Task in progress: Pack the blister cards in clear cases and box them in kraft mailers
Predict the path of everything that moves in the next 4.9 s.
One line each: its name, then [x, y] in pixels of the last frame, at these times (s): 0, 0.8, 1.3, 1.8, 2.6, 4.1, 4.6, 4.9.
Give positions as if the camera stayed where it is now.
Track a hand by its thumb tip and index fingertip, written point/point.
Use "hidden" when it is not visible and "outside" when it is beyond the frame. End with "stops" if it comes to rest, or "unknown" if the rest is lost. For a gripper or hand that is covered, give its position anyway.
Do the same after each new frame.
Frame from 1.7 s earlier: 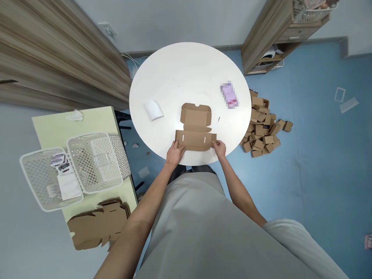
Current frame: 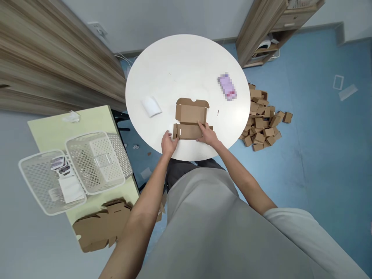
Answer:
left hand: [177, 138]/[169, 129] [180, 137]/[180, 138] [180, 139]/[181, 138] [184, 137]/[178, 131] [197, 144]/[196, 122] [197, 145]/[195, 126] [198, 147]/[196, 128] [200, 148]/[196, 130]
right hand: [197, 140]/[197, 121] [198, 143]/[197, 123] [200, 139]/[201, 124] [210, 133]/[211, 129] [207, 124]/[211, 120] [208, 137]/[208, 137] [201, 137]/[204, 140] [205, 139]/[204, 141]

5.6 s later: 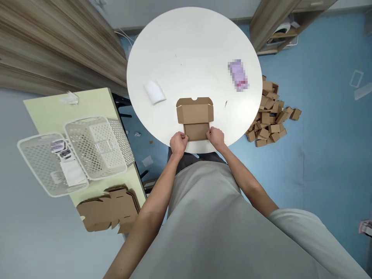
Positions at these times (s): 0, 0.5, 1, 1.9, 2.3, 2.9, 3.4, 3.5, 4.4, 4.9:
kraft cardboard mailer box: [196, 122] [193, 113] [193, 112] [193, 112] [194, 110] [194, 109] [194, 111] [194, 112] [193, 128] [194, 131]
white padded packet: [155, 92] [155, 92] [153, 91] [180, 129] [193, 122] [196, 120] [200, 125] [200, 125] [200, 125] hidden
left hand: [185, 136]/[185, 136] [181, 127]/[181, 126] [158, 93]/[144, 97] [183, 133]/[181, 126] [189, 124]/[188, 120] [192, 122]/[191, 122] [180, 105]/[178, 100] [180, 106]/[178, 100] [182, 131]/[181, 124] [183, 136]/[183, 126]
right hand: [210, 131]/[209, 134] [205, 125]/[206, 129] [210, 126]/[210, 133] [187, 133]/[185, 125] [196, 124]/[198, 119] [198, 123]/[197, 123] [208, 107]/[211, 102] [206, 108]/[209, 101] [209, 133]/[203, 124] [212, 135]/[204, 127]

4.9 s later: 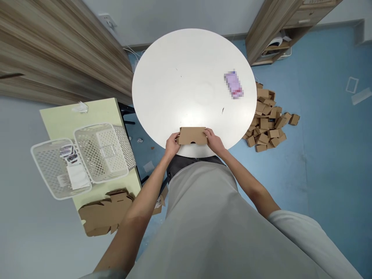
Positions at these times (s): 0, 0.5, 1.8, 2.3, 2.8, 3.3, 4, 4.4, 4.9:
kraft cardboard mailer box: [192, 136] [194, 138] [195, 138] [197, 139] [197, 139] [197, 140] [197, 144] [200, 147] [233, 161]
left hand: [182, 141]/[182, 131] [185, 149]/[183, 137] [182, 142]/[183, 134] [181, 141]/[184, 134] [184, 144]/[186, 137] [186, 142]/[184, 134] [187, 144]/[185, 141] [189, 154]/[184, 150] [222, 170]/[220, 167]
right hand: [209, 140]/[202, 132] [205, 148]/[204, 136] [208, 136]/[208, 140] [209, 141]/[208, 141] [209, 143]/[207, 137] [210, 140]/[208, 136] [207, 143]/[206, 140] [212, 151]/[212, 145] [249, 172]/[246, 163]

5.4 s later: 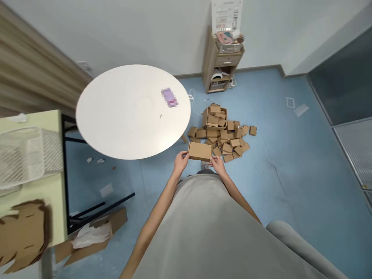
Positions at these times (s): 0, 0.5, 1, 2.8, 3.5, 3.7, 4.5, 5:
kraft cardboard mailer box: [200, 151] [238, 132] hidden hidden hidden hidden hidden hidden
clear hinged plastic case: [30, 160] [30, 160] [30, 160] [30, 160] [28, 161] [31, 162] [10, 139] [22, 138]
left hand: [189, 154]/[189, 153] [223, 147]/[222, 144] [209, 151]/[206, 152] [31, 166]/[31, 170] [42, 158]/[31, 158] [42, 159]/[27, 160] [23, 145]/[4, 129] [32, 145]/[11, 125]
right hand: [209, 156]/[211, 158] [241, 145]/[239, 145] [213, 149]/[214, 150] [96, 147]/[105, 149] [70, 146]/[84, 148] [64, 145]/[77, 148] outside/[29, 141] [14, 139]/[40, 140]

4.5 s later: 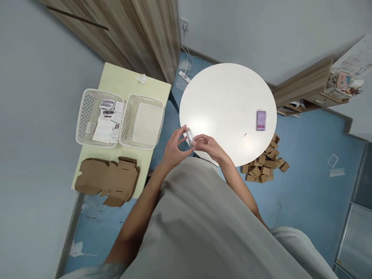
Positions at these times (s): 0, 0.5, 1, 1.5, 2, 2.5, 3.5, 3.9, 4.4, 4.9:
clear hinged plastic case: [189, 137] [204, 146] [211, 149] [204, 141] [207, 138] [210, 136] [194, 142] [198, 137] [196, 130] [197, 130]
left hand: [195, 147]/[187, 125] [208, 156]/[205, 134] [211, 162]/[207, 138] [191, 149]/[182, 127] [199, 151]/[194, 136] [217, 157]/[214, 144] [197, 137]/[199, 137] [196, 136]/[194, 134] [179, 147]/[177, 146] [136, 136]/[136, 135]
right hand: [191, 143]/[193, 140] [209, 152]/[205, 147] [220, 154]/[213, 149] [223, 139]/[216, 140] [215, 124]/[211, 126] [208, 124]/[204, 134] [198, 142]/[197, 138] [204, 135]/[203, 139] [199, 129]/[199, 131] unknown

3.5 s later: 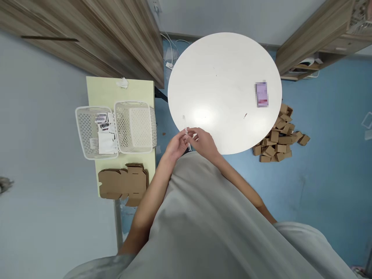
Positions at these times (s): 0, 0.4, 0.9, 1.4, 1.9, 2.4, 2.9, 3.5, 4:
clear hinged plastic case: [188, 136] [193, 129] [193, 122] stops
blister card with purple nails: [102, 118] [102, 118] [102, 118] [102, 118] [102, 118] [101, 117] [93, 127] [101, 140] [160, 130]
left hand: [188, 130]/[190, 130] [188, 129]/[186, 127] [172, 144]/[171, 144] [128, 143]/[129, 141] [100, 133]/[95, 131] [103, 120]/[96, 116] [86, 126]/[93, 128] [89, 140]/[98, 140] [162, 138]/[160, 125]
right hand: [186, 136]/[185, 132] [196, 127]/[197, 130] [193, 120]/[194, 123] unknown

